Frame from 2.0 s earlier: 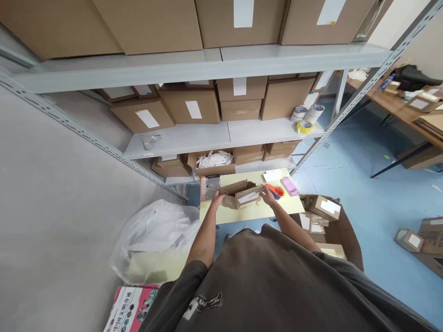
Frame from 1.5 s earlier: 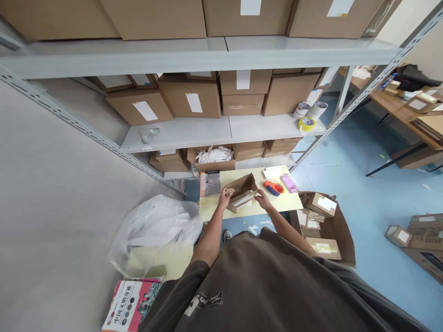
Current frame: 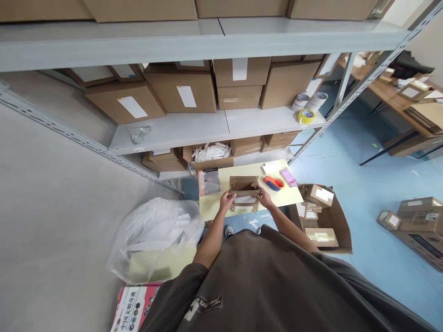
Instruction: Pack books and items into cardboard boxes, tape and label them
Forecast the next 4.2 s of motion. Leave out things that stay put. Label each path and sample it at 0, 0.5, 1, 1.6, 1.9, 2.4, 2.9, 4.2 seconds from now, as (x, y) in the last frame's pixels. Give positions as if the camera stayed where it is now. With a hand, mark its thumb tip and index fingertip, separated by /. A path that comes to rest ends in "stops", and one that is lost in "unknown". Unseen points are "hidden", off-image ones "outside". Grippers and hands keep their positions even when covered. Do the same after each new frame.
orange and blue tape dispenser: (273, 184) (273, 184) (273, 184) (273, 184) (273, 184) (273, 184) (273, 180) (260, 186)
left hand: (236, 193)/(234, 193) (238, 191)/(232, 183) (236, 193)/(232, 188) (233, 197)/(227, 188) (235, 195)/(231, 185) (239, 199)/(233, 186) (240, 196)/(234, 185) (247, 195)/(241, 184)
right hand: (254, 195)/(255, 187) (255, 195)/(255, 190) (253, 196)/(257, 184) (254, 195)/(253, 188) (254, 195)/(254, 189) (256, 192)/(255, 185) (281, 181)/(281, 174) (263, 188)/(264, 185)

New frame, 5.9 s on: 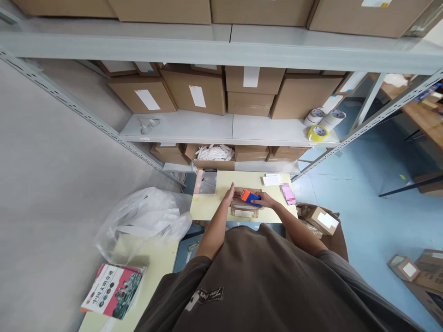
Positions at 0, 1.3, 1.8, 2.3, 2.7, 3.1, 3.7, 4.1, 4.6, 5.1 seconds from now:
small cardboard box: hidden (246, 205) (246, 203) (246, 205) (246, 204) (247, 203) (250, 201) (252, 201) (255, 201) (255, 203)
orange and blue tape dispenser: (251, 197) (247, 196) (246, 196) (246, 196) (247, 196) (249, 196) (266, 196) (277, 196) (278, 196) (279, 199)
right hand: (252, 201)/(255, 200) (248, 199)/(252, 199) (245, 201)/(248, 198) (244, 200)/(248, 197) (243, 200)/(250, 198) (246, 199)/(252, 197) (264, 200)/(271, 199) (274, 199)/(281, 198) (275, 198)/(281, 198) (277, 202)/(282, 200)

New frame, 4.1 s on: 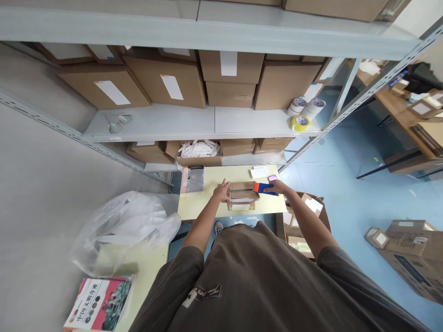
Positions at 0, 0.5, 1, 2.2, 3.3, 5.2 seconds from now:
small cardboard box: (241, 196) (244, 195) (244, 197) (245, 196) (243, 196) (234, 183)
orange and blue tape dispenser: (265, 188) (266, 188) (267, 191) (267, 193) (266, 198) (266, 198)
left hand: (230, 203)/(230, 183) (245, 199)/(246, 181) (243, 200)/(244, 184) (243, 201)/(244, 185) (241, 193)/(239, 182) (226, 199)/(219, 190)
right hand: (262, 192)/(268, 190) (263, 191)/(269, 189) (265, 194)/(270, 192) (265, 194)/(269, 193) (254, 192)/(255, 193) (246, 199)/(246, 185)

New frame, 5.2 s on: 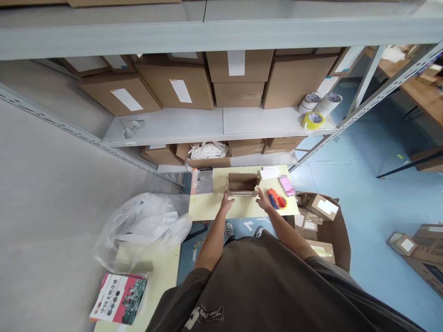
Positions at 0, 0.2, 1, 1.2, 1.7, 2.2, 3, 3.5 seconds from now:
small cardboard box: (243, 184) (243, 185) (242, 187) (243, 187) (244, 186) (244, 187) (234, 182) (240, 183)
left hand: (236, 201)/(228, 191) (225, 191)/(221, 182) (236, 201)/(234, 198) (236, 200)/(233, 199) (237, 200)/(234, 199) (236, 199)/(234, 198) (224, 192)/(226, 187) (232, 197)/(231, 198)
right hand: (256, 201)/(255, 187) (261, 190)/(261, 181) (245, 192)/(248, 176) (250, 189)/(251, 175) (254, 195)/(253, 177) (254, 191)/(254, 177) (234, 180)/(237, 169) (244, 195)/(249, 182)

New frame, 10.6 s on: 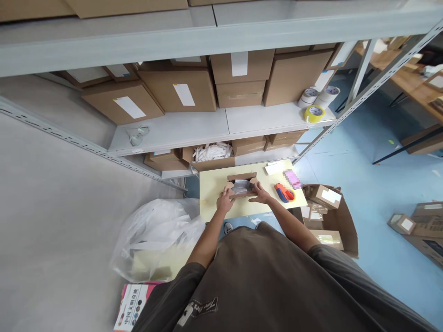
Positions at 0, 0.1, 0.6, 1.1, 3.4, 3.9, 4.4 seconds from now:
orange and blue tape dispenser: (284, 193) (284, 193) (284, 193) (284, 193) (252, 182) (247, 186) (247, 185)
left hand: (236, 197)/(231, 189) (235, 197)/(230, 189) (231, 191)/(226, 177) (230, 191)/(231, 185) (232, 187)/(227, 184) (229, 183)/(228, 180) (238, 182)/(236, 183)
right hand: (250, 201)/(254, 183) (251, 200)/(252, 185) (253, 189)/(258, 174) (252, 189)/(255, 179) (253, 185)/(254, 185) (247, 188)/(251, 188) (246, 190)/(252, 188)

